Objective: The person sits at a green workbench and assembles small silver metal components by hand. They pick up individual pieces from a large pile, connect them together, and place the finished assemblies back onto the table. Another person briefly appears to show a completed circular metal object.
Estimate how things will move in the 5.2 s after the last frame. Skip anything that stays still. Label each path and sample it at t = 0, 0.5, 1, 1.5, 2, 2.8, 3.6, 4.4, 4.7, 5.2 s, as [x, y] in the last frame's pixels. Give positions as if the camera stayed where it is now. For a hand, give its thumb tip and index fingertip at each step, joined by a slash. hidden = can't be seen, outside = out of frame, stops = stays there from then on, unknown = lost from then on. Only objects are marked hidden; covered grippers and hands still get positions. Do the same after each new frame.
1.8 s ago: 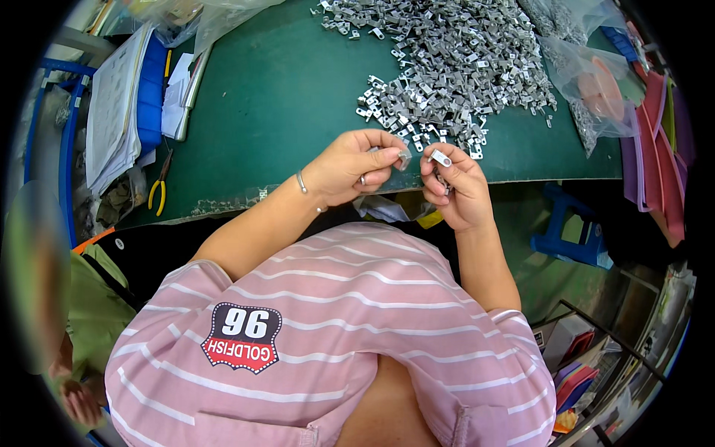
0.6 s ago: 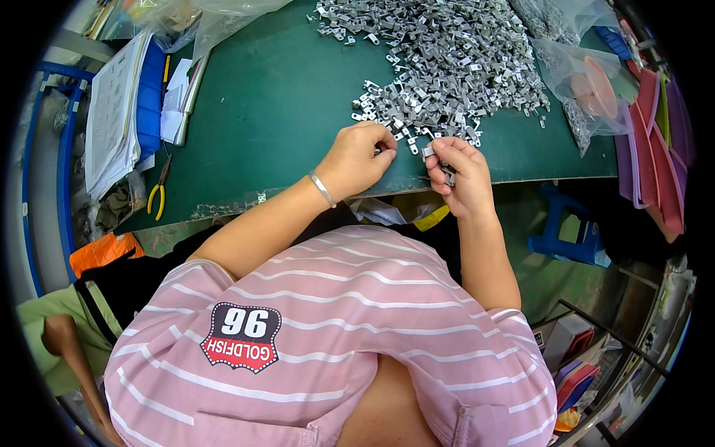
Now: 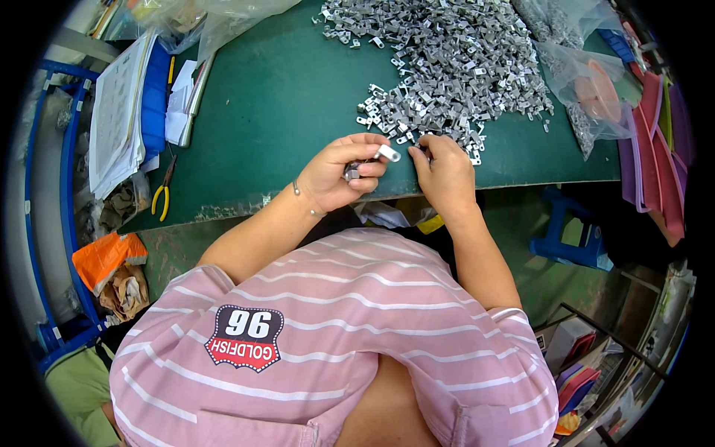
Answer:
handful of silver metal brackets: [361, 167] [348, 118] [347, 155] [356, 159] [366, 135] [353, 228] hidden hidden hidden hidden
handful of silver metal brackets: [427, 154] [453, 165] [435, 150] [442, 169] [417, 144] [439, 231] hidden hidden hidden hidden
handful of silver metal brackets: hidden hidden hidden hidden hidden hidden hidden [382, 140] [389, 150] [393, 151]
handful of silver metal brackets: hidden hidden hidden hidden hidden hidden hidden hidden [425, 141] [415, 161]
left hand: [372, 139]/[384, 146] [368, 126]/[363, 115] [371, 138]/[374, 137] [365, 134]/[374, 144] [376, 141]/[374, 127] [379, 199]/[379, 223] [402, 155]/[396, 145] [390, 150]/[382, 134] [397, 155]/[394, 144] [389, 149]/[394, 145]
right hand: [415, 151]/[422, 143] [459, 142]/[443, 143] [414, 144]/[420, 144] [444, 143]/[429, 139] [404, 142]/[408, 131] [429, 212]/[426, 215] [440, 166]/[444, 166] [451, 150]/[452, 144] [427, 148]/[430, 145] [421, 164]/[421, 157]

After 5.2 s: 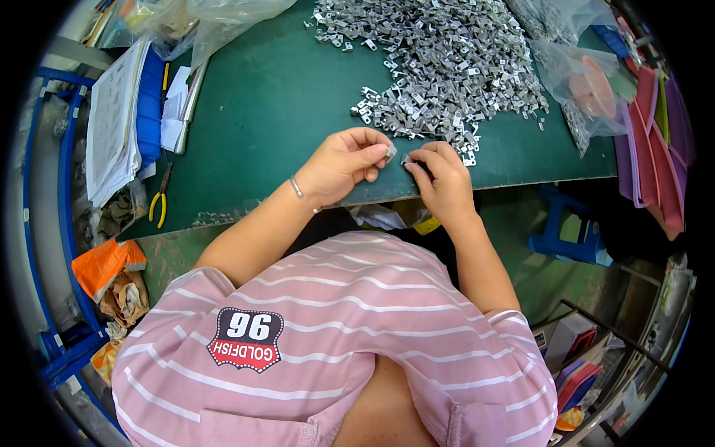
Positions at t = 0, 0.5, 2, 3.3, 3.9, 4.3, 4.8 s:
handful of silver metal brackets: [388, 153] [391, 121] [362, 144] [380, 141] [381, 144] [367, 144] hidden
handful of silver metal brackets: [410, 162] hidden [420, 161] [413, 157] [424, 150] [421, 151] [418, 150]
left hand: [383, 151]/[388, 147] [392, 127]/[390, 113] [375, 148]/[372, 143] [385, 145]/[385, 132] [381, 148]/[385, 136] [376, 150]/[376, 141] [387, 129]/[388, 120]
right hand: [416, 165]/[416, 159] [408, 116]/[410, 105] [427, 157]/[427, 153] [405, 152]/[406, 146] [411, 147]/[418, 145] [431, 148]/[432, 147] [420, 138]/[424, 134]

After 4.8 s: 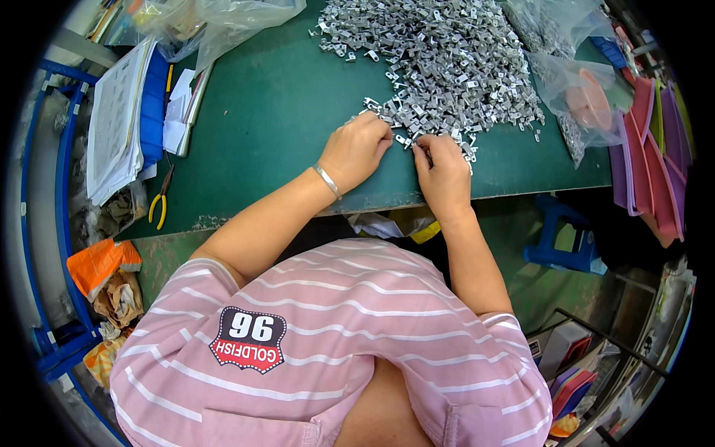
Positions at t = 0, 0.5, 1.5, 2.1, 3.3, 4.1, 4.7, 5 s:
handful of silver metal brackets: hidden hidden [353, 163] [350, 131] [326, 164] hidden hidden hidden
handful of silver metal brackets: [417, 161] [415, 160] [423, 175] [379, 142] [388, 160] hidden hidden hidden
left hand: [387, 140]/[388, 131] [383, 146]/[383, 142] [366, 176]/[364, 166] [361, 132]/[353, 127] [333, 137]/[336, 138] [399, 218]/[398, 211] [369, 156]/[375, 114] [356, 139]/[359, 105]
right hand: [419, 149]/[423, 146] [411, 162]/[420, 153] [421, 145]/[412, 157] [381, 146]/[383, 137] [387, 163]/[384, 154] [418, 212]/[415, 207] [387, 145]/[399, 115] [370, 126]/[370, 103]

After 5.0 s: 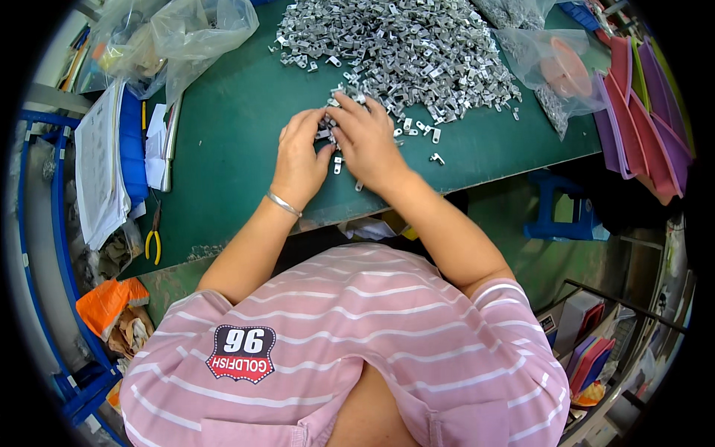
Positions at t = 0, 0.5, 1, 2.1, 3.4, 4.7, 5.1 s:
handful of silver metal brackets: hidden [359, 168] [348, 165] [347, 160] [342, 179] [226, 49] [276, 120]
handful of silver metal brackets: hidden [422, 164] [391, 179] [389, 161] [390, 168] [379, 165] [394, 166]
left hand: [329, 148]/[327, 114] [358, 178]/[355, 162] [349, 170]/[347, 157] [356, 160]/[353, 157] [361, 184]/[359, 168] [220, 30]/[225, 28] [282, 93]/[285, 86]
right hand: [341, 134]/[337, 110] [430, 167]/[433, 163] [396, 185]/[405, 175] [395, 167]/[400, 163] [391, 172]/[384, 166] [387, 159]/[385, 160] [398, 155]/[393, 160]

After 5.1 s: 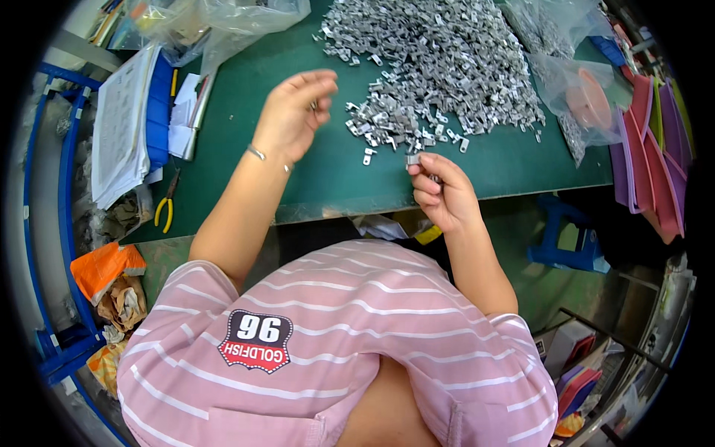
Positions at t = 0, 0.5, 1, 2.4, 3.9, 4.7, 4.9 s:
handful of silver metal brackets: [314, 105] [369, 153] [372, 167] [378, 171] [320, 124] [351, 160] [357, 163]
handful of silver metal brackets: [422, 167] [432, 142] [436, 152] [443, 175] [388, 165] [426, 233] hidden
left hand: [325, 80]/[328, 73] [372, 163]/[366, 148] [382, 175]/[387, 160] [373, 153]/[374, 153] [346, 125]/[340, 125] [358, 152]/[365, 144] [362, 153]/[373, 148]
right hand: [427, 157]/[422, 161] [428, 149]/[428, 139] [439, 154]/[440, 146] [445, 149]/[442, 145] [397, 166]/[398, 161] [416, 239]/[416, 235] [409, 210]/[409, 202]

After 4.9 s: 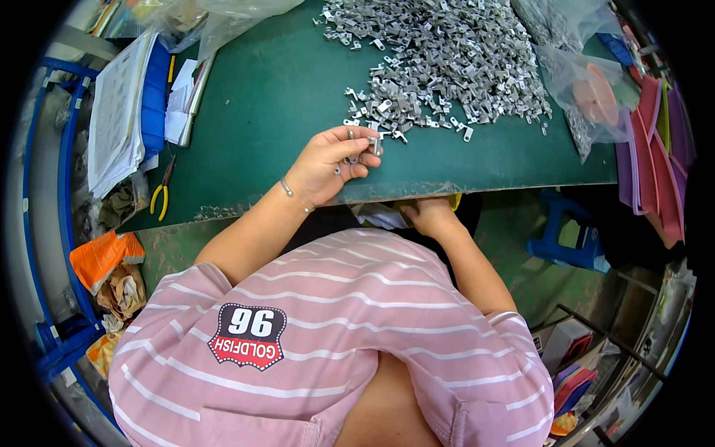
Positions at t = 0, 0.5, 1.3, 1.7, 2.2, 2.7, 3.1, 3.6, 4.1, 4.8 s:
small bunch of silver metal brackets: hidden hidden [434, 179] [425, 179] [403, 177] [427, 189] [409, 169] [441, 182] [419, 156] [423, 152]
small bunch of silver metal brackets: hidden hidden hidden hidden hidden hidden [389, 158] [377, 147] [395, 156] [380, 142]
left hand: [363, 139]/[375, 135] [362, 138]/[375, 133] [392, 192]/[399, 193] [356, 235]/[353, 234] [371, 247]/[370, 240] [397, 153]/[393, 147] [385, 164]/[382, 157] [375, 152]/[377, 144] [393, 160]/[394, 151] [380, 146]/[380, 146]
right hand: [411, 199]/[411, 192] [395, 111]/[390, 92] [446, 175]/[442, 166] [428, 188]/[430, 180] [412, 180]/[417, 174] [434, 197]/[442, 190] [412, 174]/[418, 165] [449, 180]/[441, 171] [426, 158]/[425, 148] [421, 162]/[422, 155]

